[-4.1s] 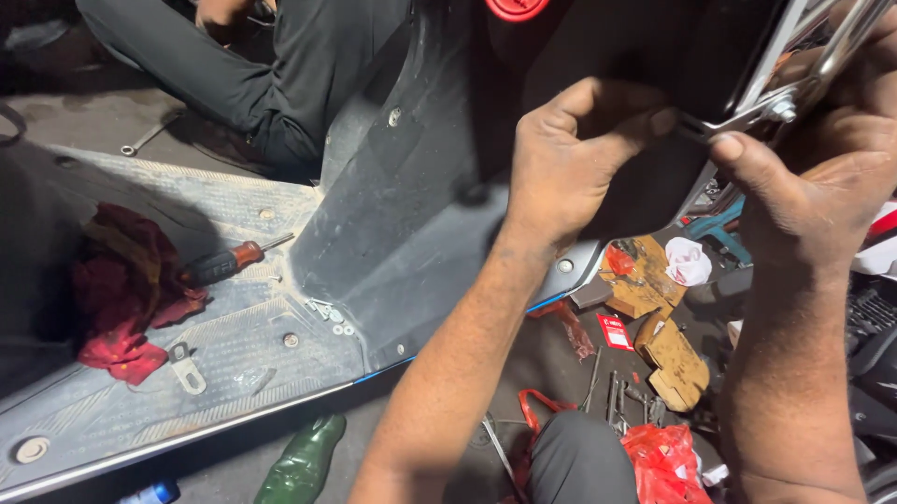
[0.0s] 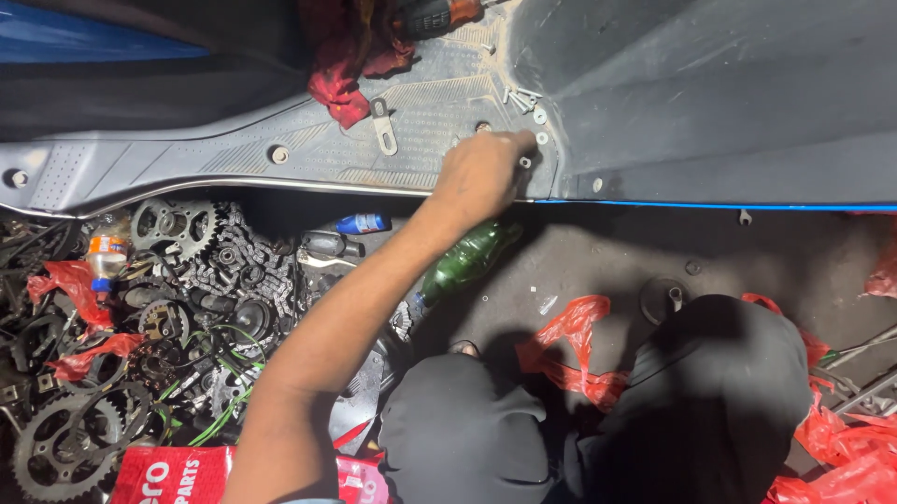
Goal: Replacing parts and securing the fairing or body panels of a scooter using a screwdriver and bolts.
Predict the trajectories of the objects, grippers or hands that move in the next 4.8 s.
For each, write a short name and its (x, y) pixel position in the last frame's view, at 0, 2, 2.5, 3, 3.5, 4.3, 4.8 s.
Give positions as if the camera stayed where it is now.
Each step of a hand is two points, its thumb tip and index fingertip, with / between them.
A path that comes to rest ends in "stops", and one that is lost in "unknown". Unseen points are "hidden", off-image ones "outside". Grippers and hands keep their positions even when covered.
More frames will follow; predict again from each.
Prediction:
left hand: (520, 164)/(528, 154) (489, 81)/(481, 75) unknown

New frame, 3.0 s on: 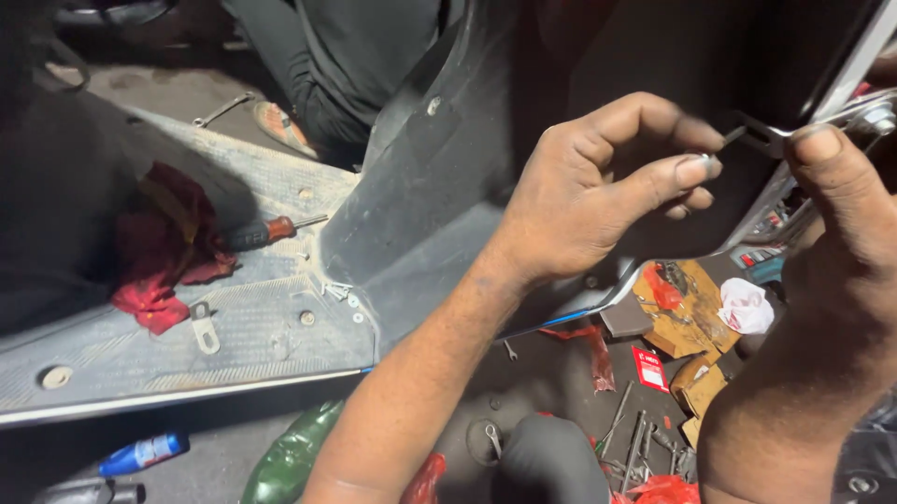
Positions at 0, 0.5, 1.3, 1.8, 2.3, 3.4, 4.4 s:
small silver screw: (725, 141) (725, 135) hidden hidden (716, 124) (716, 115) (713, 126)
left hand: (699, 166)/(700, 160) (703, 147)/(696, 154) (734, 139)/(739, 120) (746, 149)/(704, 161) (736, 147)/(679, 138) (722, 134)/(655, 149) (722, 147)/(674, 141)
right hand: (803, 150)/(828, 106) (802, 147)/(808, 105) (855, 185)/(832, 170) (889, 133)/(852, 139) (812, 150)/(828, 107) (796, 123)/(858, 71) (786, 133)/(866, 71)

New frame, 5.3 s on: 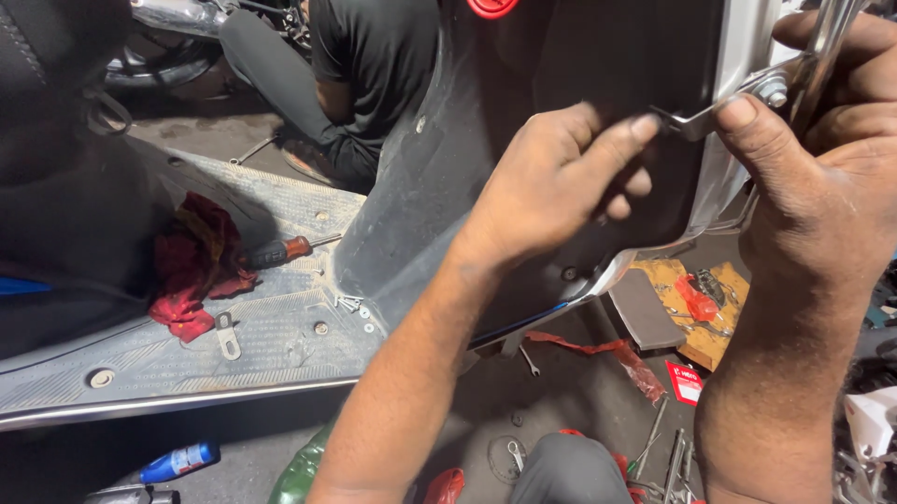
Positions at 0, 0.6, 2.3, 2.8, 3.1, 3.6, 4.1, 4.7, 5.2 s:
screwdriver with orange and black handle: (290, 249) (290, 249) (290, 249) (290, 249) (306, 238) (337, 217) (531, 199) (531, 189) (527, 185)
small silver screw: (659, 116) (659, 115) (680, 117) (671, 114) (666, 112) (658, 108) (658, 108) (658, 108) (650, 120)
left hand: (647, 123)/(634, 161) (655, 126)/(622, 144) (697, 128)/(620, 137) (557, 147)/(536, 123) (329, 189)/(308, 162) (347, 241)/(334, 201) (505, 234)/(520, 164) (511, 201)/(527, 161) (512, 203)/(530, 176)
right hand: (723, 125)/(785, 74) (727, 125)/(789, 77) (761, 111)/(774, 89) unknown

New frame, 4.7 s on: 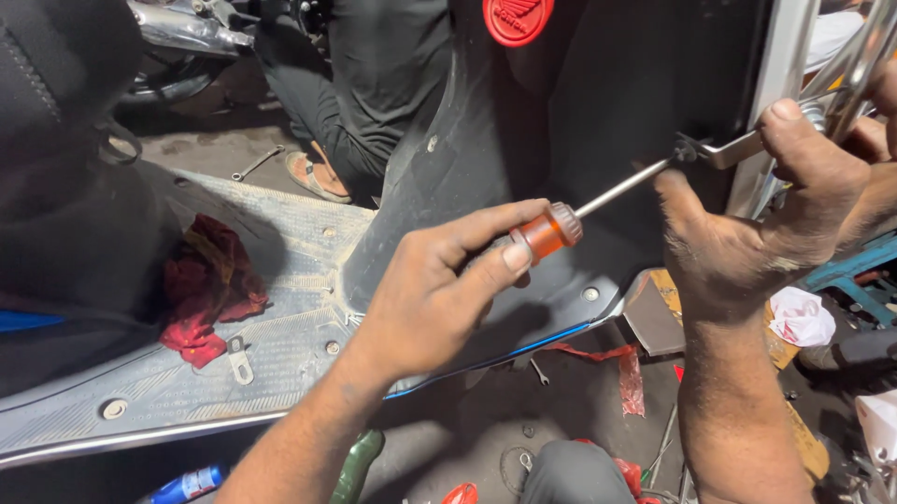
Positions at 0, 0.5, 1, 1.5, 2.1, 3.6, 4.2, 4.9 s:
screwdriver with orange and black handle: (541, 235) (538, 232) (529, 236) (525, 229) (529, 235) (528, 245) (521, 251) (517, 259)
small silver screw: (681, 153) (672, 163) (660, 167) (660, 158) (656, 162) (653, 165) (638, 167) (633, 172)
left hand: (519, 250)/(536, 202) (520, 254)/(540, 221) (523, 244)/(513, 202) (521, 253)/(536, 226) (526, 260)/(544, 230) (517, 257)/(517, 198) (517, 279)/(536, 230) (503, 283)/(517, 225)
right hand: (648, 175)/(771, 129) (660, 170)/(760, 138) (664, 178)/(735, 149) (661, 176)/(731, 142) (657, 172)/(730, 136) (659, 170)/(719, 138) (660, 176)/(710, 143) (650, 187)/(698, 146)

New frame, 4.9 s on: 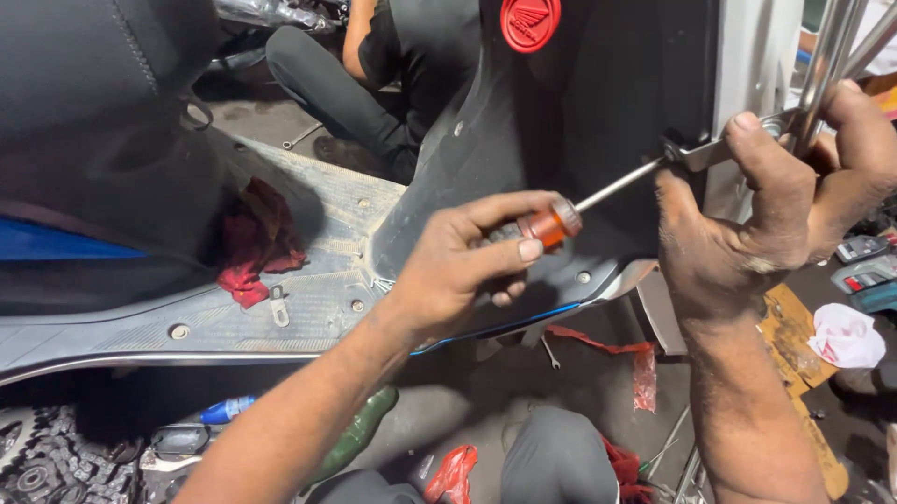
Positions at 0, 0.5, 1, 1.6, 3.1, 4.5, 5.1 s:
screwdriver with orange and black handle: (547, 227) (540, 227) (543, 232) (557, 240) (541, 203) (547, 237) (539, 240)
small silver screw: (669, 155) (656, 157) (660, 165) (666, 168) (662, 148) (652, 166) (651, 170)
left hand: (530, 252)/(548, 200) (532, 246)/(555, 213) (529, 243)/(555, 206) (545, 256)/(572, 214) (548, 244)/(552, 188) (523, 227)/(551, 219) (539, 239)/(547, 253)
right hand: (684, 176)/(737, 132) (720, 174)/(808, 116) (727, 163)/(795, 110) (735, 167)/(796, 118) (724, 141)/(789, 100) (710, 166)/(770, 115) (707, 177)/(764, 125)

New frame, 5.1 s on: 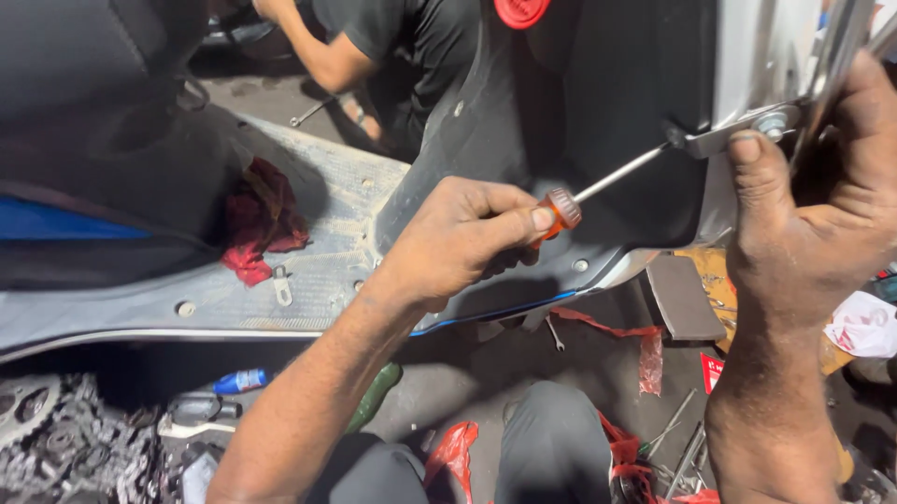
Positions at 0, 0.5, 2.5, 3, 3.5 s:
screwdriver with orange and black handle: (548, 217) (549, 203) (347, 250) (379, 259) (360, 246)
left hand: (547, 215)/(557, 230) (556, 212)/(558, 191) (354, 262)/(343, 247) (313, 264)/(300, 250) (366, 241)/(356, 229)

